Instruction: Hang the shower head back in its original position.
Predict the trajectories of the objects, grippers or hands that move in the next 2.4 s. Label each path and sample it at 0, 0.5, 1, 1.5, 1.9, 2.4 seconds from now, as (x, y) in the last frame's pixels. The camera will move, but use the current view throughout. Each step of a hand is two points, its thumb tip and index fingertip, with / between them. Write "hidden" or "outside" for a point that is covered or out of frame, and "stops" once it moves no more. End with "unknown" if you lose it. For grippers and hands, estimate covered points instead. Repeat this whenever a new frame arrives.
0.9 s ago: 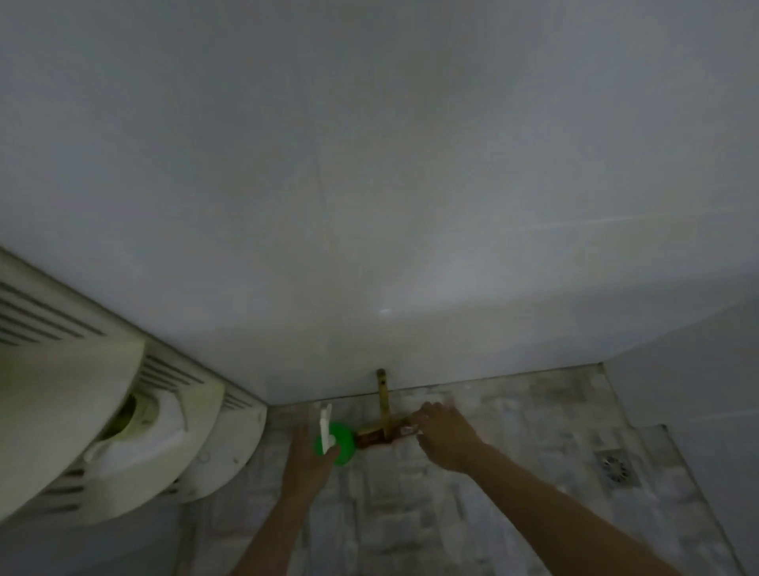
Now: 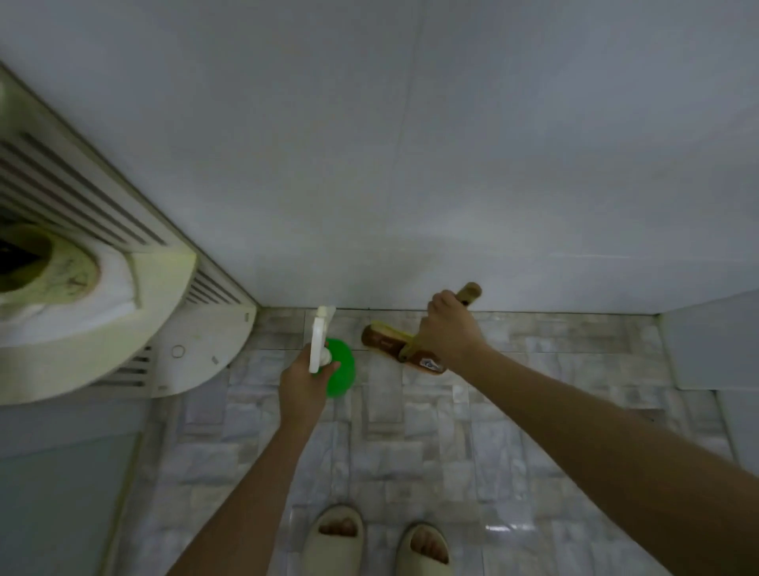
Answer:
wooden-handled scrub brush: (417, 341) (538, 362) hidden outside outside outside
right hand: (441, 338)/(447, 331) outside/(673, 275) unknown

